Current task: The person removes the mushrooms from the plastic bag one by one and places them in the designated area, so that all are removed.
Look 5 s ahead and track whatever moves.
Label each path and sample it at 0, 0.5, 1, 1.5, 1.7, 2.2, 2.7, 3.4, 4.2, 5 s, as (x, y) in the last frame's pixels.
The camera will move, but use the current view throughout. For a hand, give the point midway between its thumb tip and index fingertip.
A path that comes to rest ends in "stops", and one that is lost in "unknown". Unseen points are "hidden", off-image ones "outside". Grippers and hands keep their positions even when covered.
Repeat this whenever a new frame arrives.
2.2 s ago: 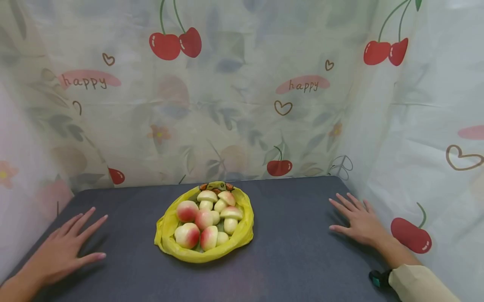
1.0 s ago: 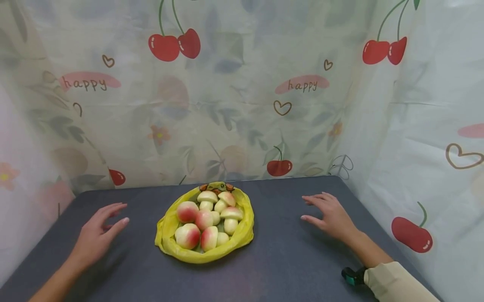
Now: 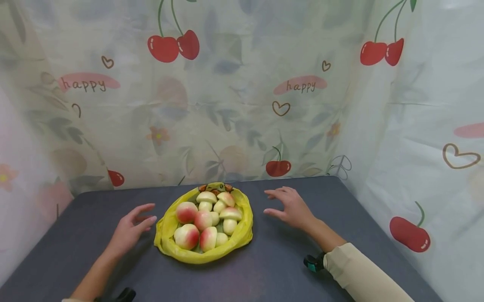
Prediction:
cream mushroom with pink-red cap: (230, 219) (230, 219) (230, 219) (230, 219) (230, 219) (230, 219) (228, 219) (236, 201) (255, 188) (264, 190)
left hand: (159, 208) (168, 209) (173, 215) stops
right hand: (264, 201) (247, 201) (237, 202) (230, 207) (228, 210) (225, 216) (225, 213) (234, 194) (253, 182) (263, 184)

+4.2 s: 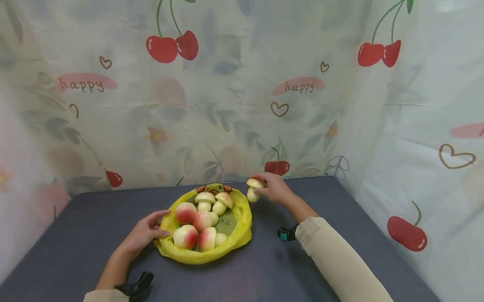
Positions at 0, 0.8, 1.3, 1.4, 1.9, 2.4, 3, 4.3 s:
right hand: (252, 183) (262, 184) (262, 184) (262, 184) (261, 183) (267, 180) (264, 182) (219, 215)

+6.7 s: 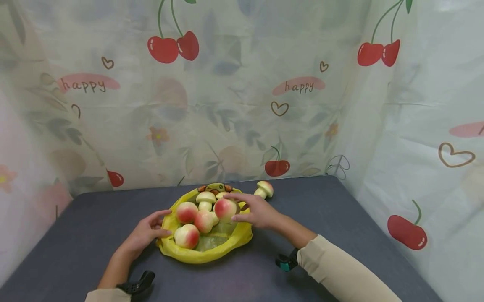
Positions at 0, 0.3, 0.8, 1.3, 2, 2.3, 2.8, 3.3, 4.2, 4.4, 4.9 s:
cream mushroom with pink-red cap: (226, 209) (236, 193) (254, 181) (269, 175) (281, 178) (282, 181) stops
right hand: (228, 206) (237, 192) (253, 181) (268, 174) (279, 177) (280, 179) (278, 181) (278, 182) (281, 181) (278, 181) (265, 177)

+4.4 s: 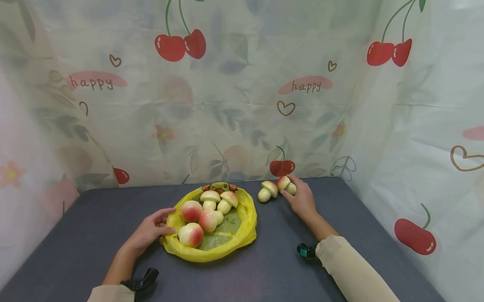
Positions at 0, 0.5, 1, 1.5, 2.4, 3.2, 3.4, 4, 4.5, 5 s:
cream mushroom with pink-red cap: (227, 201) (227, 201) (227, 201) (227, 201) (226, 202) (227, 201) (229, 201) (236, 202) (250, 201) (264, 203)
right hand: (283, 182) (270, 177) (251, 172) (234, 173) (224, 191) (225, 194) (227, 194) (235, 195) (250, 194) (263, 198)

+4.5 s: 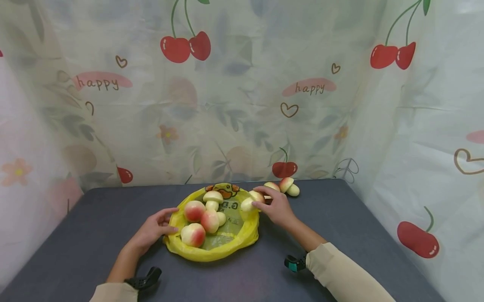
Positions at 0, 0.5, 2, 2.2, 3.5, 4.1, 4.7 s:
cream mushroom with pink-red cap: (253, 201) (266, 204) (308, 200) (314, 197) (311, 187) stops
right hand: (252, 195) (266, 199) (305, 193) (311, 189) (309, 181) (309, 179) (297, 182)

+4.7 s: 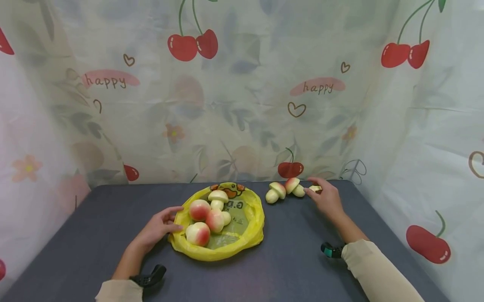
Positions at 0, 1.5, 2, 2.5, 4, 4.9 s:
cream mushroom with pink-red cap: (218, 221) (218, 221) (218, 221) (218, 221) (227, 211) (255, 201)
right hand: (304, 183) (254, 192) (236, 203) (226, 208) (232, 206) (260, 199)

